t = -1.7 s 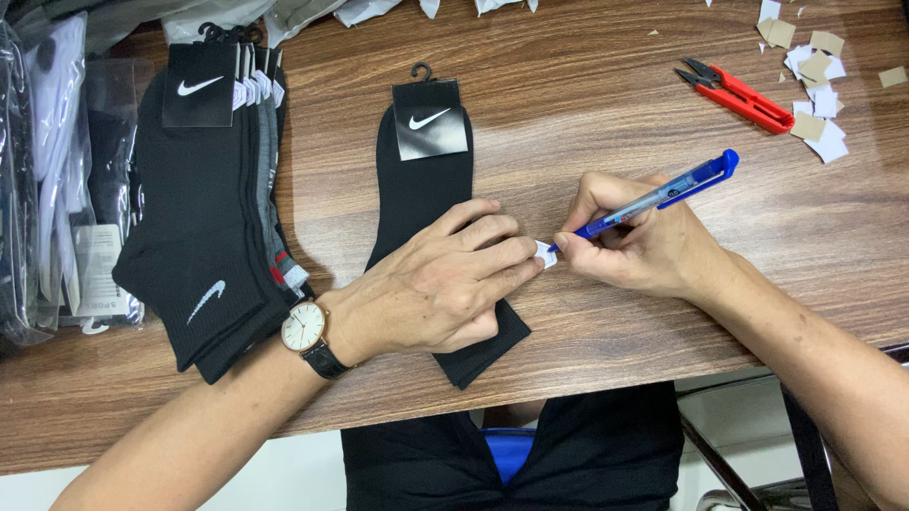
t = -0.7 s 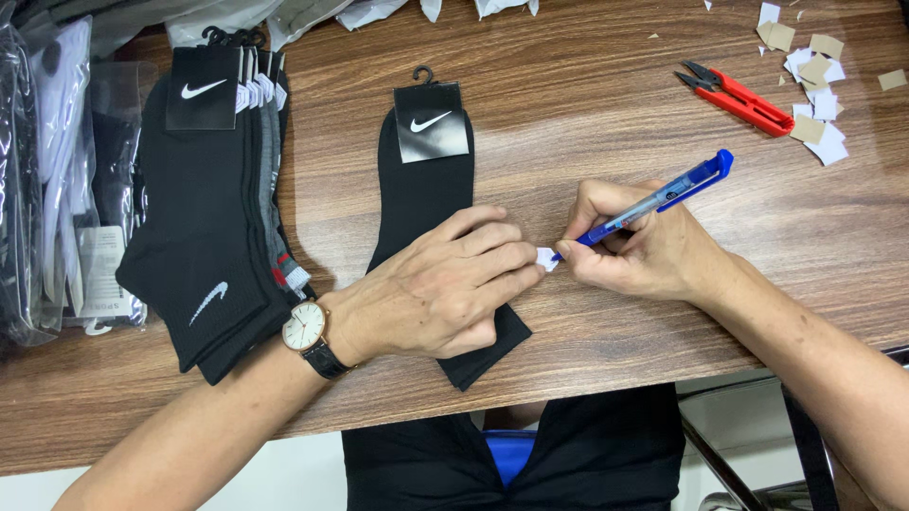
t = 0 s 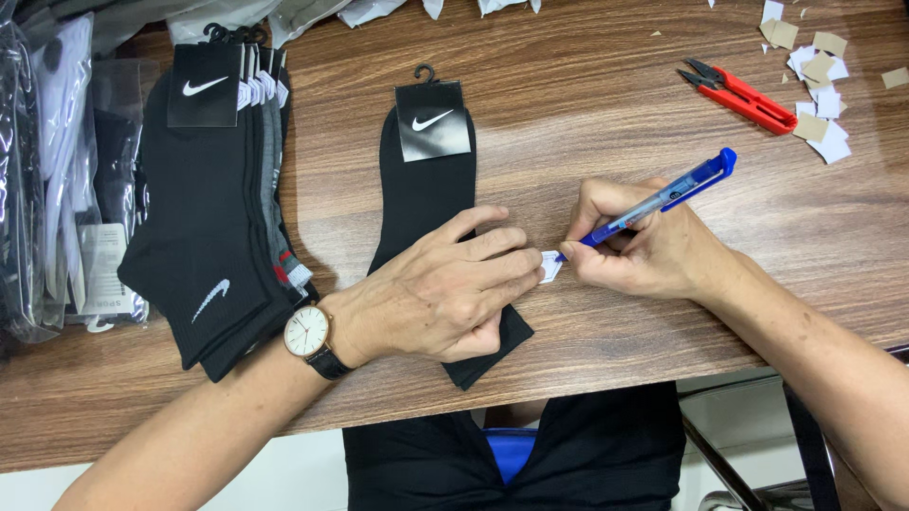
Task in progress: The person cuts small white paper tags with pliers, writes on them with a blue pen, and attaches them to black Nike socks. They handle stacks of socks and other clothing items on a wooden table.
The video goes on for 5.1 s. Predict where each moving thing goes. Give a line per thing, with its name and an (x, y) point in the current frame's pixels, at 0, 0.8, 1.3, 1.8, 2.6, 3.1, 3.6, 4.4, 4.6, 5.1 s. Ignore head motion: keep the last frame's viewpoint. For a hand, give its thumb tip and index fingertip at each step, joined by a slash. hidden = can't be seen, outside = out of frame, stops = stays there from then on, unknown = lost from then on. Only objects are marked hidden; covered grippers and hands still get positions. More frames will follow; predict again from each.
left hand: (495, 315)/(531, 277) (492, 329)/(540, 288) (493, 331)/(541, 287) (496, 329)/(538, 288) (494, 324)/(545, 281) (488, 346)/(540, 292) stops
right hand: (566, 256)/(587, 248) (566, 256)/(587, 250) (565, 263)/(584, 256) (570, 269)/(586, 261) stops

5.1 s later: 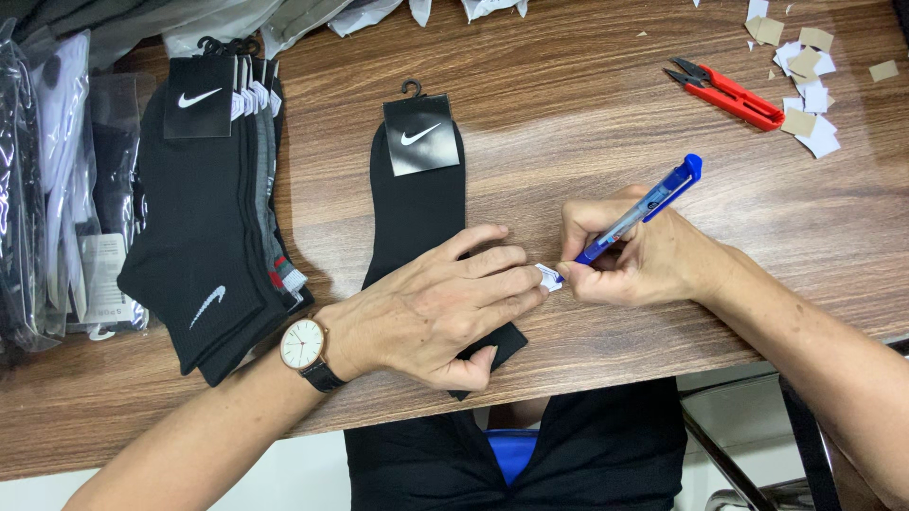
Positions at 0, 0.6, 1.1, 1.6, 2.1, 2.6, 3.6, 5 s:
blue pen: (631, 217) (650, 199) (640, 197) (635, 197) (633, 200) (633, 201) (631, 203) (631, 211)
small white paper tag: (548, 278) (547, 278) (533, 253) (531, 254) (532, 254) stops
left hand: (483, 357)/(536, 293) (483, 352)/(537, 287) (484, 336)/(531, 266) (484, 338)/(529, 268) (484, 338)/(529, 268) (481, 329)/(527, 265) (481, 329)/(530, 277) (481, 330)/(529, 279)
right hand: (565, 277)/(579, 266) (566, 252)/(577, 239) (559, 241)/(573, 235) (555, 240)/(569, 234) (554, 247)/(569, 239) stops

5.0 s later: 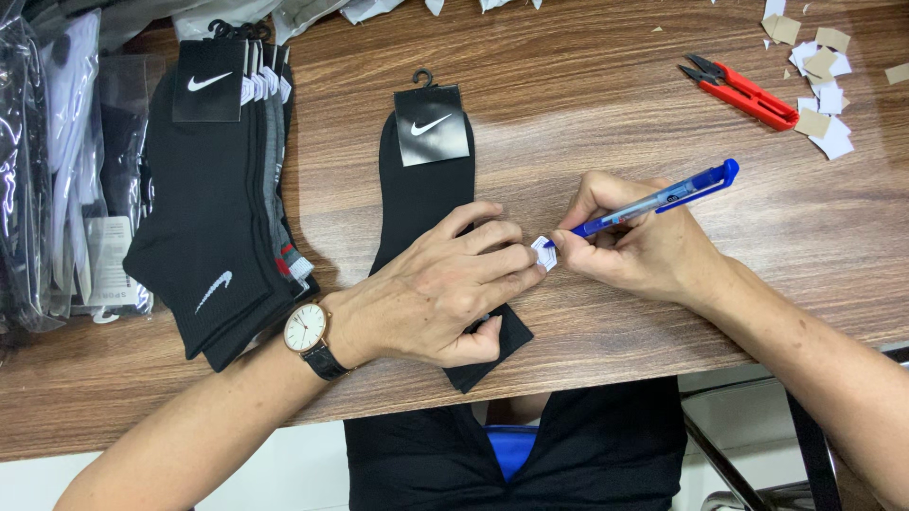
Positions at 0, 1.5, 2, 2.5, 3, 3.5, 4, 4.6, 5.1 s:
left hand: (489, 321)/(539, 272) (489, 317)/(535, 269) (489, 323)/(533, 274) (490, 316)/(534, 273) (490, 315)/(535, 274) (490, 319)/(534, 273) (492, 327)/(536, 284) (485, 338)/(530, 289) (489, 336)/(540, 284)

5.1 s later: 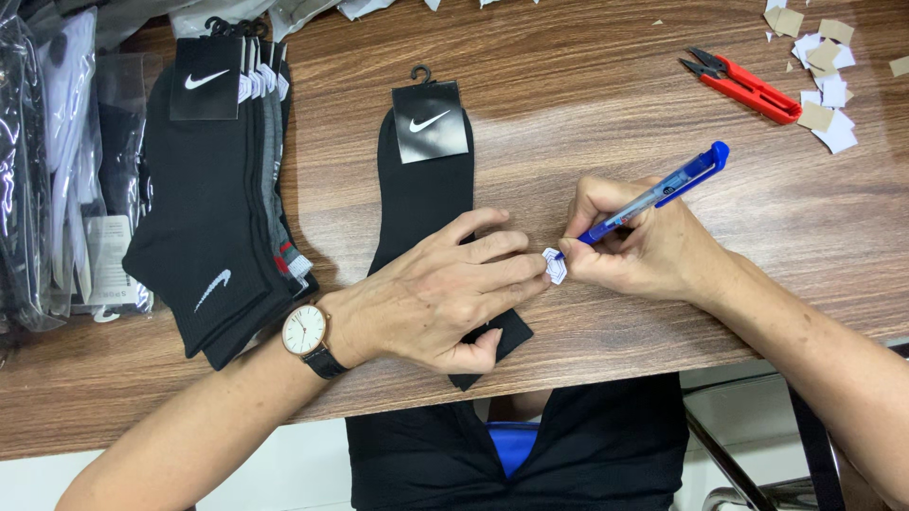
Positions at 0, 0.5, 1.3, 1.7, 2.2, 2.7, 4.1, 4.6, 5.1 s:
blue pen: (643, 203) (645, 208) (643, 210) (643, 207) (645, 210) (656, 204) (643, 212) (651, 210) (649, 226)
left hand: (488, 337)/(539, 284) (492, 334)/(538, 284) (493, 333)/(539, 283) (490, 350)/(542, 288) (493, 347)/(543, 287) (491, 340)/(539, 292) (490, 327)/(531, 296) stops

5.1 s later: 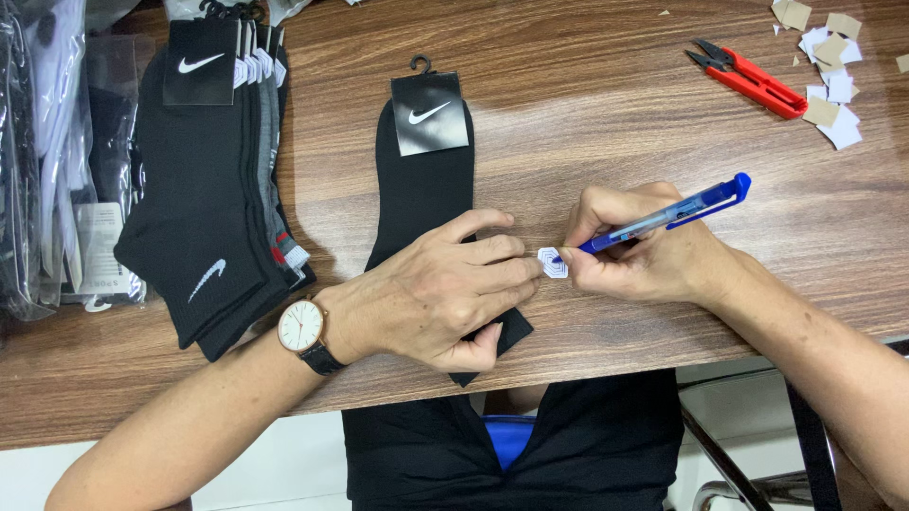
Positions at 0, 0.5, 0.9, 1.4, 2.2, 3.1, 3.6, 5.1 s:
blue pen: (652, 221) (649, 215) (653, 210) (625, 195) (665, 109) stops
small white paper tag: (552, 263) (552, 262) (552, 262) (552, 278) (551, 279) (479, 130) (468, 121) (464, 130)
black Nike sock pair: (426, 227) (426, 227) (426, 227) (426, 227) (426, 227) (443, 257) (443, 256) (450, 253)
left hand: (490, 327)/(526, 291) (490, 329)/(523, 293) (490, 328)/(523, 291) (495, 337)/(528, 297) (459, 218)/(438, 180) (437, 161)/(430, 173) (427, 170)/(427, 175) (445, 179)/(449, 157)
right hand: (562, 265)/(585, 253) (563, 267)/(584, 256) (566, 257)/(586, 248) (612, 165)/(585, 146) (553, 294)/(555, 260) (488, 115)/(489, 115) (473, 106)/(475, 105) (501, 175)/(480, 119)

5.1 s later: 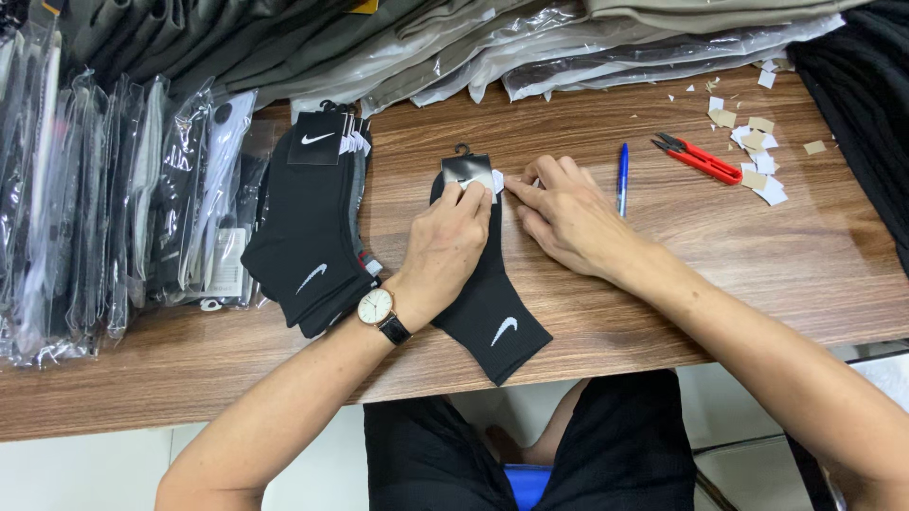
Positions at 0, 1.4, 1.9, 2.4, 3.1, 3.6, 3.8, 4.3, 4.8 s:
black Nike sock pair: (480, 275) hidden hidden (517, 223) (471, 291) (447, 264) (467, 272) stops
gray and black feather duster: hidden outside (705, 243) (564, 190) (594, 229) (616, 380) (654, 141) (726, 84) outside
right hand: (521, 215)/(506, 177) outside (772, 281)/(774, 216) (665, 261)/(666, 216) (760, 283)/(747, 229) (741, 334)/(730, 289) (728, 294)/(734, 248) (822, 212)/(858, 157) outside

